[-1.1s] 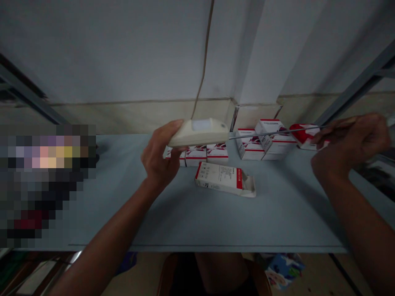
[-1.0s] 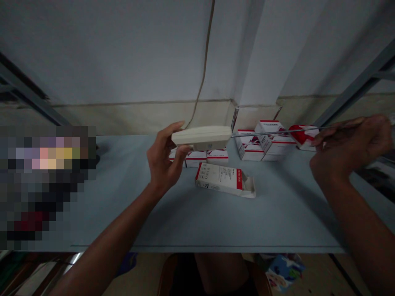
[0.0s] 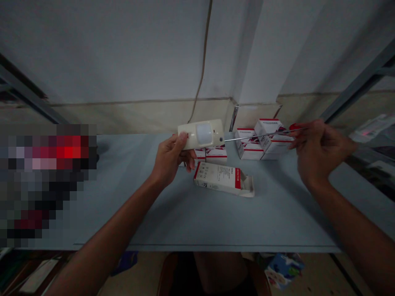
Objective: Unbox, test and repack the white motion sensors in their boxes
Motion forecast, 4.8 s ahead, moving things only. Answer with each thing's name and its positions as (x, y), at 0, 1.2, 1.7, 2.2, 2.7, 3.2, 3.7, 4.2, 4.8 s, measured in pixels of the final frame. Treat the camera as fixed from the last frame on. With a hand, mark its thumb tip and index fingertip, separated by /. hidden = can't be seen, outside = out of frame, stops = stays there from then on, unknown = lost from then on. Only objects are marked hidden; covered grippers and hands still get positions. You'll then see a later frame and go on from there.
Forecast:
cream motion sensor with antenna: (201, 134) (259, 156) (260, 156) (248, 156) (241, 161) hidden hidden hidden hidden
yellowed white and red sensor box: (220, 178) (226, 178) (217, 167) (217, 163) (220, 166) (223, 166) (224, 164) (222, 164) (228, 178)
left hand: (188, 133)/(192, 147) (224, 197)/(231, 156) (222, 183)/(223, 153) (223, 179)/(219, 151) (226, 184)/(221, 155) (229, 185)/(226, 155) (228, 182)/(224, 154) (226, 180)/(222, 153) (226, 169)/(229, 161)
right hand: (315, 119)/(296, 130) (276, 139)/(266, 143) (272, 139)/(266, 143) (268, 143)/(265, 142) (270, 160)/(249, 155) (248, 169)/(239, 161) (249, 171)/(245, 154) (245, 166)/(241, 153) (228, 204)/(248, 143)

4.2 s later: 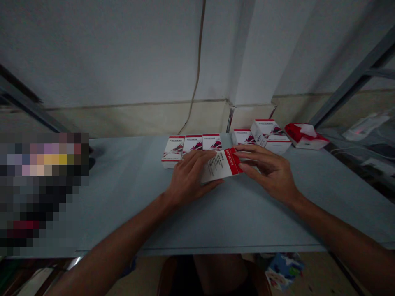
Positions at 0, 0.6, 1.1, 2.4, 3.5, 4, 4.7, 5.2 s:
yellowed white and red sensor box: (218, 165) (224, 180) (222, 181) (175, 141) (172, 142) stops
white and red sensor box: (270, 134) (270, 134) (270, 134) (270, 134) (270, 134) (268, 134) (284, 112) (240, 156)
left hand: (223, 181)/(218, 155) (221, 170)/(225, 162) (222, 180)/(225, 150) (167, 137)/(167, 134) (174, 139)/(168, 130) (175, 139)/(169, 130) (172, 138)/(164, 126) (212, 161)/(206, 140)
right hand: (241, 167)/(236, 153) (225, 205)/(242, 144) (227, 194)/(238, 148) (240, 164)/(232, 161) (268, 135)/(280, 117) (259, 143)/(264, 130) (282, 132)/(297, 107) (264, 149)/(237, 147)

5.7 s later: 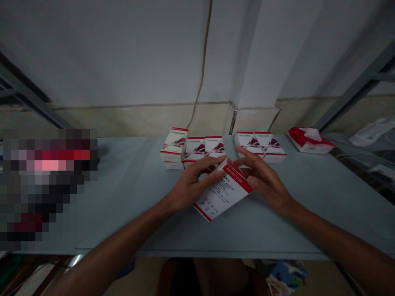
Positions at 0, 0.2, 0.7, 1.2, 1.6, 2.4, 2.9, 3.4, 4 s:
white and red sensor box: (223, 190) (221, 188) (225, 173) (218, 174) (217, 174) (217, 175) (215, 176) (215, 177) (208, 169)
left hand: (223, 173)/(229, 159) (220, 170)/(226, 154) (220, 189)/(226, 154) (213, 186)/(223, 155) (213, 185)/(224, 156) (211, 187)/(227, 159) (209, 188)/(227, 158) (208, 189)/(226, 161) (205, 182)/(216, 151)
right hand: (244, 179)/(235, 150) (239, 174)/(232, 154) (242, 167)/(234, 151) (247, 170)/(242, 172) (240, 172)/(235, 166) (234, 180)/(233, 165) (232, 186)/(228, 165) (231, 187)/(229, 174) (242, 175)/(243, 176)

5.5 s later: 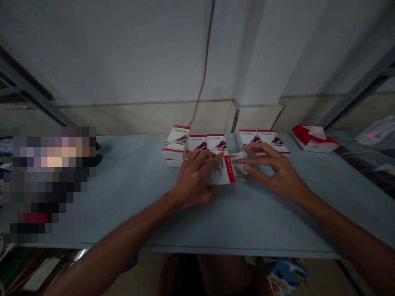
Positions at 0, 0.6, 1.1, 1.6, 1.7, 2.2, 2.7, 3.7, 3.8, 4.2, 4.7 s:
white and red sensor box: (216, 171) (220, 175) (212, 166) (207, 172) stops
white motion sensor with antenna: hidden (244, 161) (243, 154) (241, 148) (233, 152) (253, 148) (280, 130) (234, 149) (230, 149) (196, 134) (198, 140)
clear plastic bag: hidden (245, 160) (246, 154) (246, 147) (238, 151) (246, 146) (225, 202) (219, 203) stops
left hand: (211, 183)/(224, 153) (214, 186)/(234, 160) (207, 181)/(221, 149) (221, 169)/(220, 158) (214, 153)/(210, 172) (239, 139)/(237, 155) (200, 202)/(189, 220) (223, 164)/(228, 135) (218, 166)/(218, 135) (194, 157)/(182, 124) (186, 150)/(186, 128)
right hand: (245, 166)/(238, 160) (234, 178)/(232, 175) (262, 148)/(263, 152) (267, 146)/(267, 148) (258, 154)/(259, 152) (267, 143)/(250, 149) (298, 129)/(291, 132) (260, 157)/(260, 162) (265, 157)/(264, 161) (357, 111)/(360, 124) (355, 124)/(345, 130)

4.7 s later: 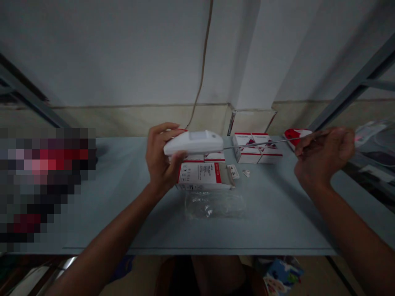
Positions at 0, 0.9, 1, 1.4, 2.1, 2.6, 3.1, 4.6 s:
white motion sensor with antenna: (194, 144) (190, 142) (187, 139) (186, 136) (203, 151) (216, 164) (255, 173) (234, 175)
clear plastic bag: (214, 205) (214, 205) (214, 205) (214, 205) (214, 205) (214, 205) (214, 205) (219, 182)
left hand: (183, 154)/(182, 133) (163, 133)/(196, 162) (164, 129)/(196, 144) (166, 130)/(175, 121) (212, 171)/(192, 142) (225, 185)/(202, 152) (229, 191)/(225, 146) (233, 198)/(224, 150)
right hand: (335, 130)/(326, 135) (326, 128)/(316, 137) (320, 129)/(312, 137) (317, 124)/(304, 136) (286, 133)/(272, 138) (244, 175)/(237, 152) (261, 151)/(252, 156) (248, 195)/(247, 155)

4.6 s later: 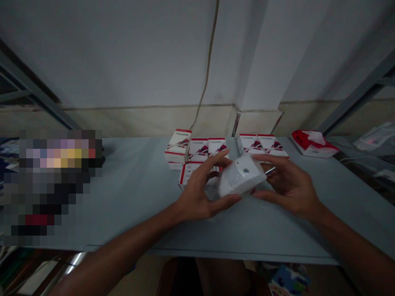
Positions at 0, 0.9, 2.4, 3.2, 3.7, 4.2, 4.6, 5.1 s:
white and red sensor box: (194, 174) (194, 174) (207, 182) (216, 177) (222, 184) (226, 174) (223, 172) (223, 166)
white motion sensor with antenna: (241, 178) (248, 189) (241, 177) (252, 182) (258, 182) hidden hidden hidden
clear plastic bag: (225, 184) (251, 188) (243, 178) (251, 185) (258, 185) hidden hidden hidden
left hand: (239, 201)/(230, 151) (242, 199)/(238, 163) (235, 194)/(239, 180) (235, 201)/(240, 195) (242, 211)/(249, 208) (229, 193)/(222, 182) (230, 190)/(226, 170) (227, 180)/(223, 178)
right hand: (255, 198)/(255, 157) (280, 161)/(271, 154) (241, 194)/(232, 192) (251, 193)/(240, 183) (245, 186)/(259, 185) (251, 174)/(243, 170) (250, 179)/(238, 174) (248, 165)/(245, 153)

